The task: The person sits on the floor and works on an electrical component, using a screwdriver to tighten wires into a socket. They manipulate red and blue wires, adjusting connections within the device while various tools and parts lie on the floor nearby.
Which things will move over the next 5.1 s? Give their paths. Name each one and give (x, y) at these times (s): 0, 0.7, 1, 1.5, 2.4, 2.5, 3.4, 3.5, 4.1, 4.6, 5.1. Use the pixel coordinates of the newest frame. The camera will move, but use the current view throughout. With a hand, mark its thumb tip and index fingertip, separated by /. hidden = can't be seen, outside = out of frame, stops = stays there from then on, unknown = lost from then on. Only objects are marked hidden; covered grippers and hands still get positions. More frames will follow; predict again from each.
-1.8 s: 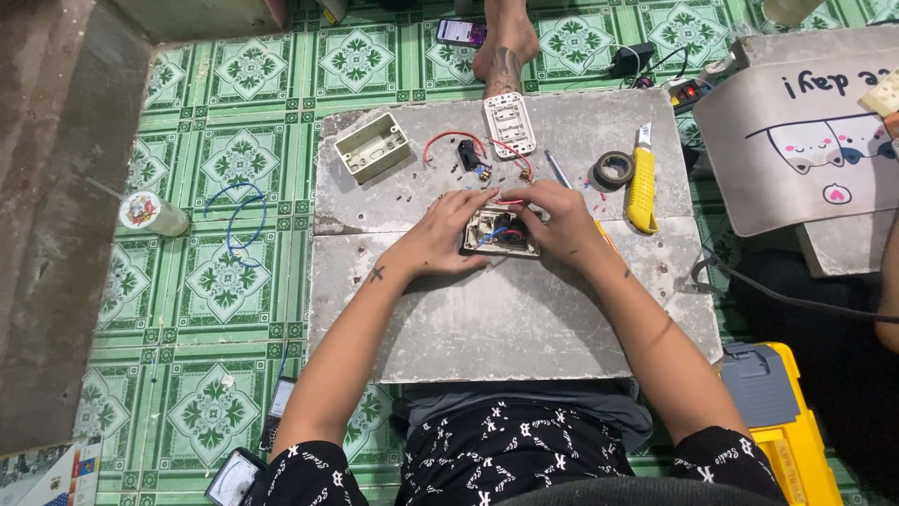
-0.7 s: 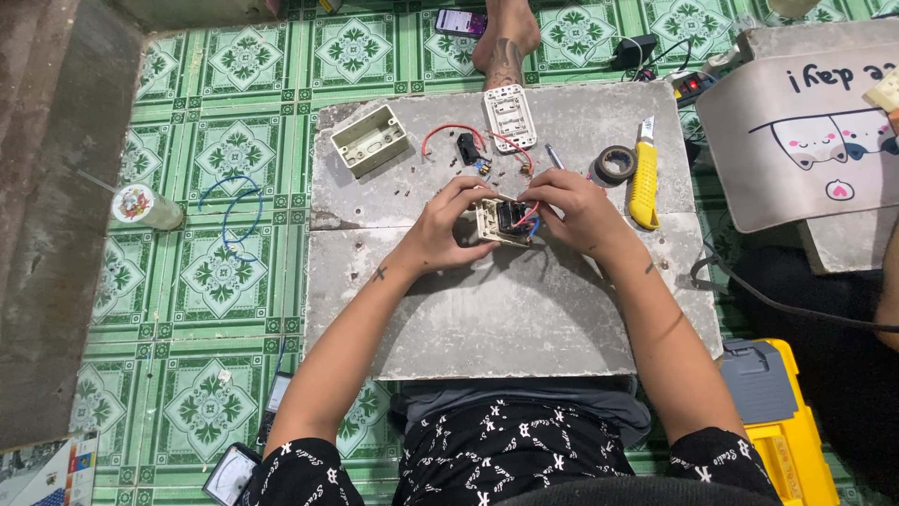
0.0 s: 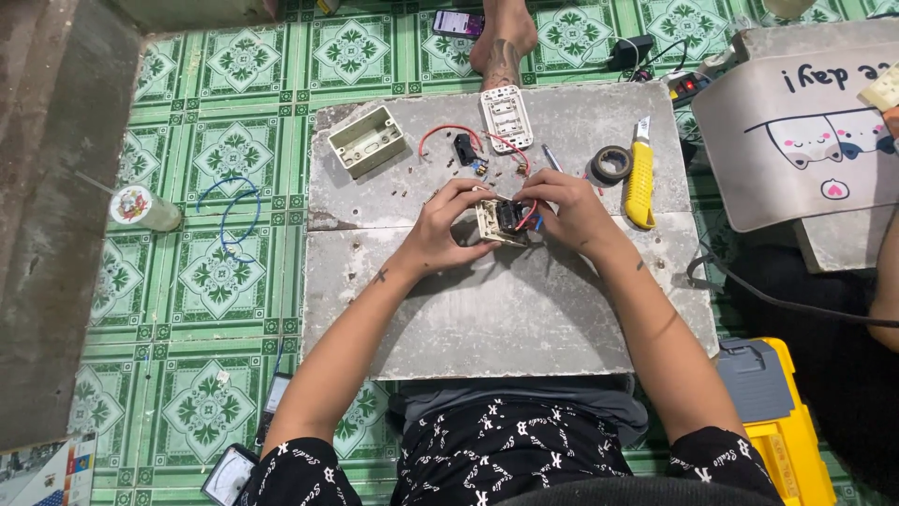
white socket plate with red and blue wires: (504, 221) (501, 224) (504, 225) (505, 233) (516, 221) (516, 221) (504, 213) (505, 209) (496, 201) stops
left hand: (499, 242)/(496, 195) (496, 250)/(500, 201) (497, 259)/(500, 203) (488, 267)/(485, 233) (504, 245)/(508, 196) (507, 244)/(508, 193) (502, 235)/(493, 202) (500, 232)/(490, 197) (495, 229)/(489, 185) stops
right hand: (528, 198)/(517, 200) (515, 200)/(502, 191) (520, 200)/(510, 188) (544, 179)/(536, 175) (547, 186)/(550, 184) (546, 185)/(550, 181) (550, 179)/(546, 172) (545, 179)/(541, 175) (512, 211)/(510, 206) (508, 216)/(508, 210) (504, 213)/(503, 211)

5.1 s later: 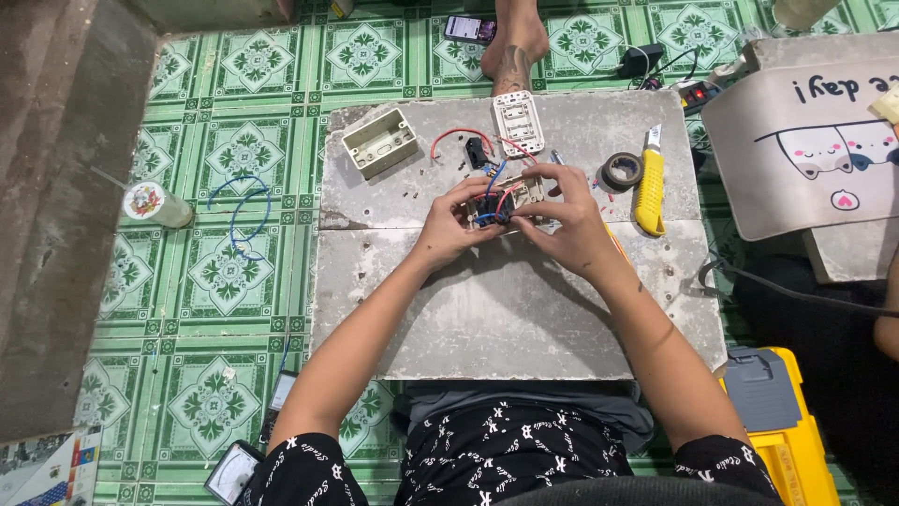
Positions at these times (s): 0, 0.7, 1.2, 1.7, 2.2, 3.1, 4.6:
white socket plate with red and blue wires: (506, 202) (497, 187) (497, 180) (531, 206) (535, 219) (532, 222) (532, 211)
yellow and red screwdriver: (558, 159) (592, 216) (625, 211) (716, 94) (639, 164) (638, 172) (624, 160)
left hand: (505, 233)/(499, 188) (490, 217)/(482, 181) (494, 198)/(489, 174) (522, 231)/(531, 193) (523, 241)/(534, 205) (522, 247)/(543, 205) (521, 234)/(536, 200)
right hand: (517, 218)/(516, 215) (609, 253)/(615, 217) (640, 228)/(653, 208) (815, 34)/(817, 10) (691, 134)/(691, 85) (706, 153)/(708, 104) (673, 139)/(685, 88)

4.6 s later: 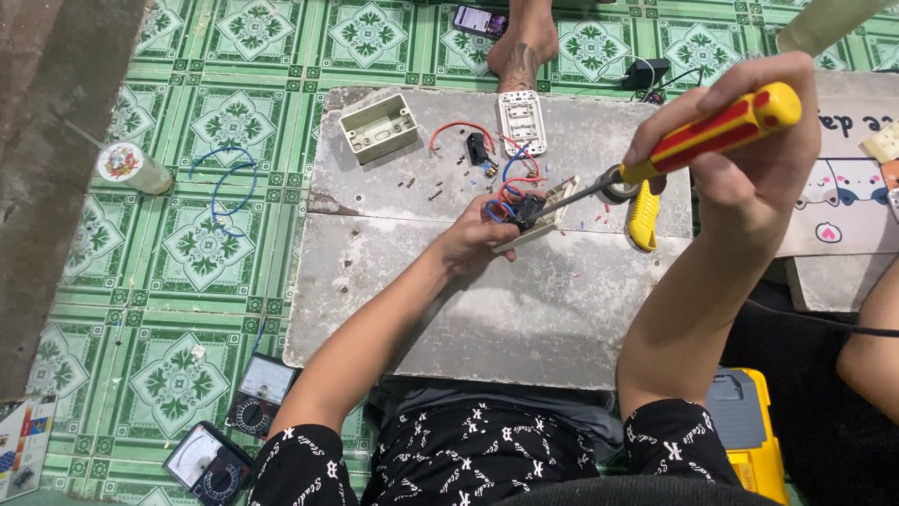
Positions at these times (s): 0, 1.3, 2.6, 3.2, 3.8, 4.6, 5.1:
white socket plate with red and blue wires: (532, 212) (522, 198) (518, 190) (513, 184) (513, 185) (514, 186) (534, 224)
yellow and red screwdriver: (639, 170) (625, 130) (609, 133) (601, 139) (601, 140) (604, 151) (626, 286)
left hand: (519, 235)/(537, 202) (490, 188)/(510, 186) (486, 185)/(503, 179) (480, 182)/(498, 175) (480, 183)/(498, 173) (483, 183)/(501, 171) (524, 216)/(529, 208)
right hand: (699, 153)/(716, 102) (671, 108)/(722, 14) (679, 100)/(696, 10) (644, 102)/(671, 40) (637, 115)/(676, 35) (640, 137)/(672, 78) (656, 325)/(661, 293)

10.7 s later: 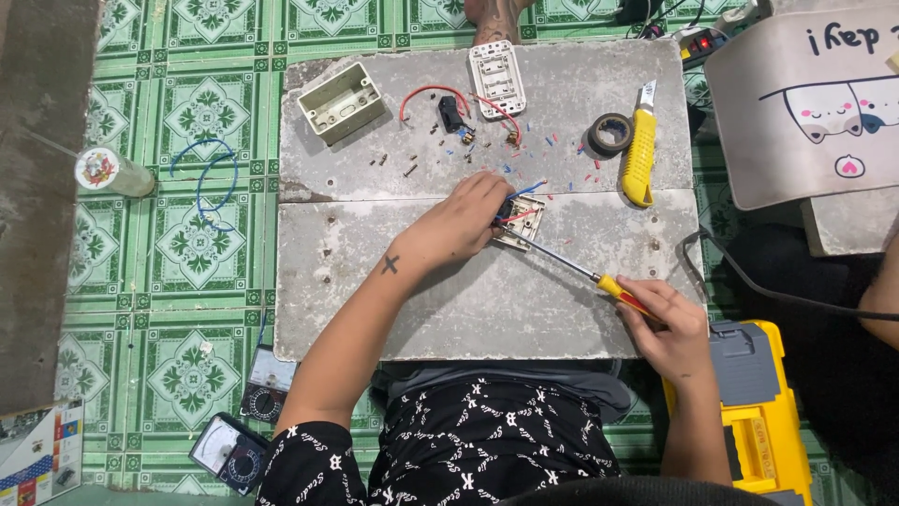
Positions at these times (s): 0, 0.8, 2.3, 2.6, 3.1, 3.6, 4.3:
right hand: (616, 303)/(616, 279) (615, 301)/(616, 279) (626, 295)/(609, 291) (606, 300)/(608, 274) (613, 305)/(611, 272) (611, 301)/(599, 283) (603, 308)/(597, 282)

